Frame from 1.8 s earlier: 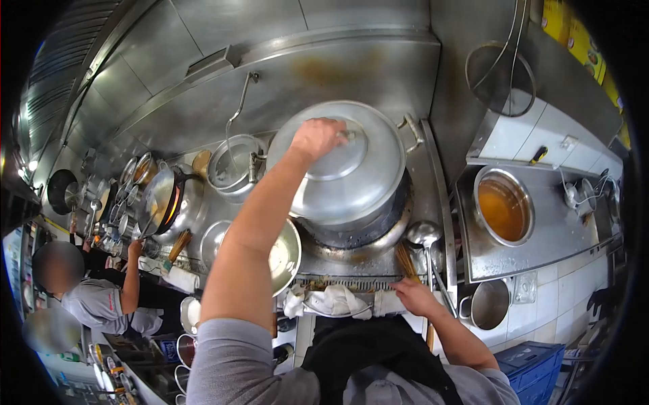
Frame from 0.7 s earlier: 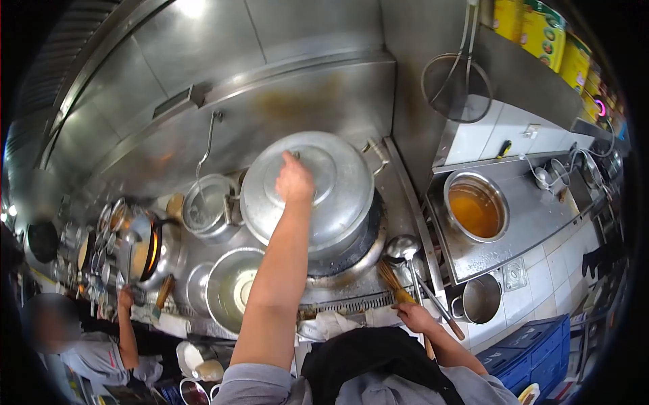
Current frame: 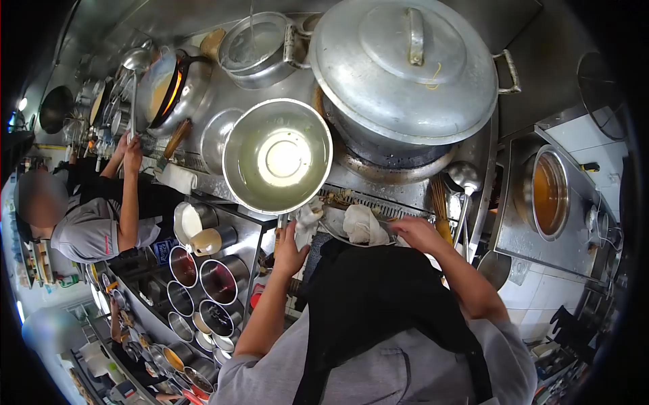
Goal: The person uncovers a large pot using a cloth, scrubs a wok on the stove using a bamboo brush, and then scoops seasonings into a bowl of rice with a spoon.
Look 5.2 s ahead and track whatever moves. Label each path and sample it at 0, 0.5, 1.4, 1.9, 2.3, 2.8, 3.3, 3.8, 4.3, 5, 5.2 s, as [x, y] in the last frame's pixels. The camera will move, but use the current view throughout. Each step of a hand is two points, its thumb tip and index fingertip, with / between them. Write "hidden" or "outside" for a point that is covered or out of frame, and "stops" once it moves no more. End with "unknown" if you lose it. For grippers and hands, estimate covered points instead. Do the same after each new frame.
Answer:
large steel basin: [277, 156] [277, 156] [277, 156] [277, 156] [277, 156] [271, 154] [258, 144] [250, 136] [233, 127] [228, 93] [224, 79]
small rolled white cloth: [306, 221] [309, 221] [285, 182] [307, 218] [315, 212] [310, 218] stops
white cloth: [363, 225] [397, 218] [528, 134] [447, 210] [422, 207] [329, 197] [312, 185] [296, 169] [257, 133] [215, 103] [204, 133]
left hand: [307, 247]/[293, 220] [311, 237]/[304, 219] [293, 172]/[299, 173] [319, 234]/[309, 219] [317, 223]/[307, 204] [236, 187]/[235, 187] [227, 167]/[229, 161] [223, 159]/[225, 155] [229, 154]/[227, 154] [257, 146]/[254, 149] [269, 141]/[275, 138]
right hand: [399, 232]/[391, 227] [409, 220]/[404, 210] [550, 136]/[543, 128] [474, 199]/[457, 194] [433, 191]/[421, 187] [317, 186]/[318, 172] [299, 165]/[301, 155] [280, 150]/[283, 142] [233, 117]/[240, 111] [191, 97]/[197, 80] [176, 118]/[183, 90]

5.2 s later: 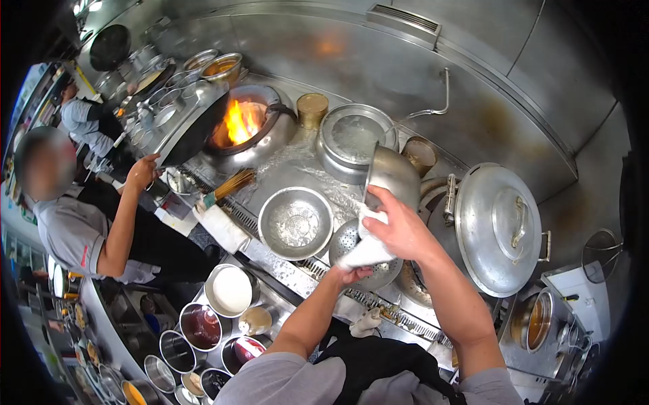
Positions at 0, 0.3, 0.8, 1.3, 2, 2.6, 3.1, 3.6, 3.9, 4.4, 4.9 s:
large steel basin: [390, 192] [383, 229] [335, 359] outside hidden hidden hidden outside stops
smaller steel bowl: [295, 223] [295, 223] [295, 223] [295, 223] [295, 223] [292, 220] [331, 199] [333, 206] [323, 265] outside outside
white cloth: [367, 243] [421, 328] [437, 388] outside outside outside outside outside outside outside outside
left hand: [365, 252]/[372, 251] [355, 270]/[354, 261] outside outside outside outside outside outside outside outside outside
right hand: [368, 221]/[374, 189] [432, 320]/[431, 284] [444, 381]/[422, 369] outside outside [303, 251]/[301, 249] [349, 197]/[345, 193] [352, 204]/[348, 204] [359, 261]/[350, 251] unknown

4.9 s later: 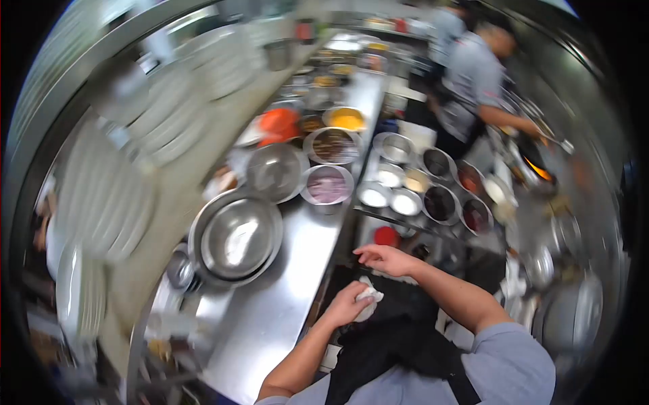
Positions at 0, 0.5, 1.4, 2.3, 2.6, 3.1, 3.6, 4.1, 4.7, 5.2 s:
small rolled white cloth: [511, 288] [511, 288] [511, 288] [511, 288] [511, 288] [511, 288] [517, 286] [603, 258] hidden hidden
white cloth: [367, 300] [503, 315] [555, 334] [517, 330] [531, 327] [525, 361] [530, 388] [528, 389] outside outside
left hand: [371, 300]/[370, 291] [504, 312]/[511, 306] [548, 330]/[554, 322] [521, 315]/[524, 316] [540, 295]/[543, 299] [543, 315]/[551, 308] [513, 292]/[521, 281] [604, 264]/[602, 260] unknown
right hand: [371, 268]/[355, 253] [498, 323]/[501, 319] [554, 346]/[558, 344] [516, 354]/[513, 349] [536, 348]/[535, 341] [529, 371]/[531, 359] [531, 398]/[537, 385] [528, 400]/[533, 389] outside outside

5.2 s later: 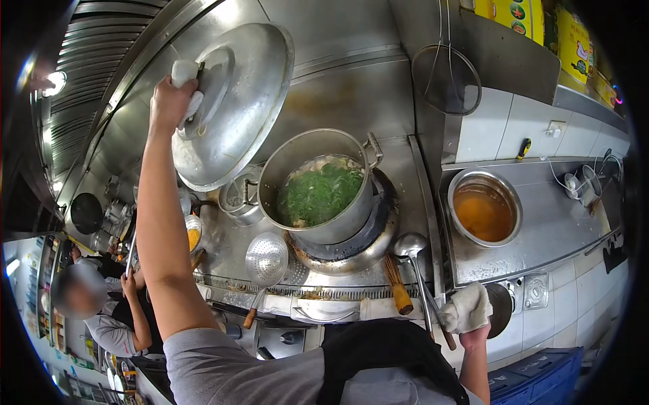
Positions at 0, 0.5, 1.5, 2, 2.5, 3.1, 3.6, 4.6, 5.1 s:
large aluminium pot lid: [231, 106] [252, 139] [316, 182] [329, 201] [329, 201] [329, 201] [437, 268] [575, 266] [583, 218]
large aluminium stockpot: [317, 188] [317, 188] [317, 188] [318, 205] [326, 215] [338, 230] [479, 331] [589, 278] [592, 238]
small rolled white cloth: [187, 83] [210, 110] [283, 160] [243, 201] [241, 196] [237, 187] [383, 265] [562, 224] [565, 189]
white cloth: [467, 308] [457, 311] [433, 265] [385, 161] [403, 177] [433, 207] [570, 329] hidden [622, 222]
left hand: [195, 81]/[183, 82] [216, 110]/[205, 108] [284, 156]/[271, 158] [244, 195]/[247, 195] unknown
right hand: [487, 304]/[477, 290] [478, 304]/[465, 292] [454, 256]/[438, 248] [376, 158]/[389, 149] unknown

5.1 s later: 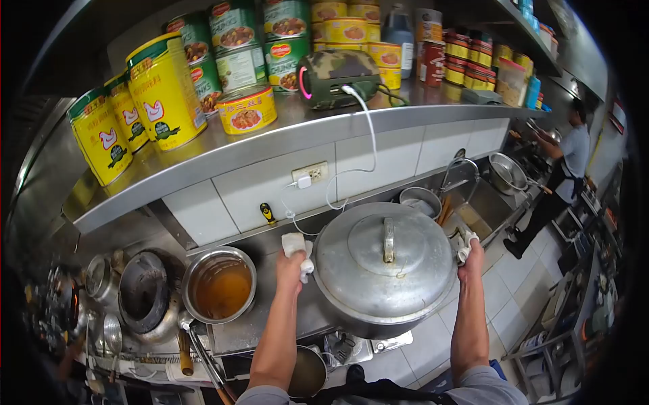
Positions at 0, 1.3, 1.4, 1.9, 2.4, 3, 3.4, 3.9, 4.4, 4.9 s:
large aluminium pot lid: [385, 260] [380, 232] stops
large aluminium stockpot: [383, 291] [363, 261] stops
small rolled white cloth: [298, 251] outside [127, 401] [118, 359] [129, 365] stops
white cloth: [465, 245] [318, 403] [252, 400] [141, 369] [149, 368] stops
black wok: hidden hidden hidden hidden hidden [208, 366] [208, 366] [208, 366] [206, 369] [197, 391]
left hand: [303, 254]/[300, 243] outside/[138, 404] [128, 404]/[127, 398] [120, 367]/[113, 360] [146, 399]/[142, 396] outside outside outside outside outside
right hand: [473, 239]/[468, 231] outside/[302, 401] outside/[231, 397] [134, 370]/[129, 367] outside [223, 385]/[221, 379] [205, 380]/[204, 374] [194, 377]/[194, 372] [207, 381]/[209, 378] outside

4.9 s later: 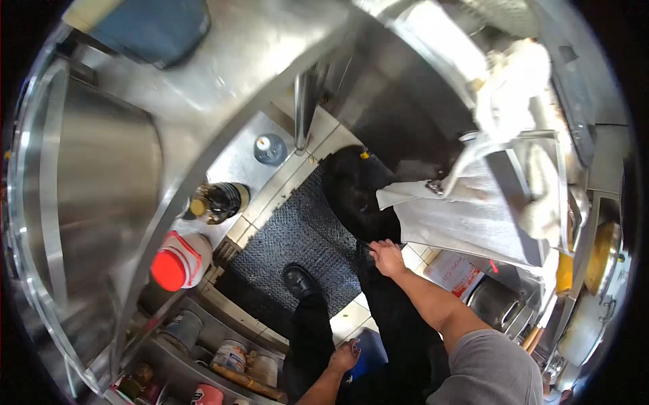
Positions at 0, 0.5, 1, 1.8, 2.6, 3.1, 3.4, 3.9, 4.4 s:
black wok: [360, 192] outside hidden hidden hidden hidden hidden hidden hidden
left hand: [360, 348]/[358, 339] [310, 400]/[310, 388] [281, 390]/[279, 376] [343, 381]/[344, 359] [440, 192]/[423, 171] unknown
right hand: [372, 252]/[373, 247] outside unknown

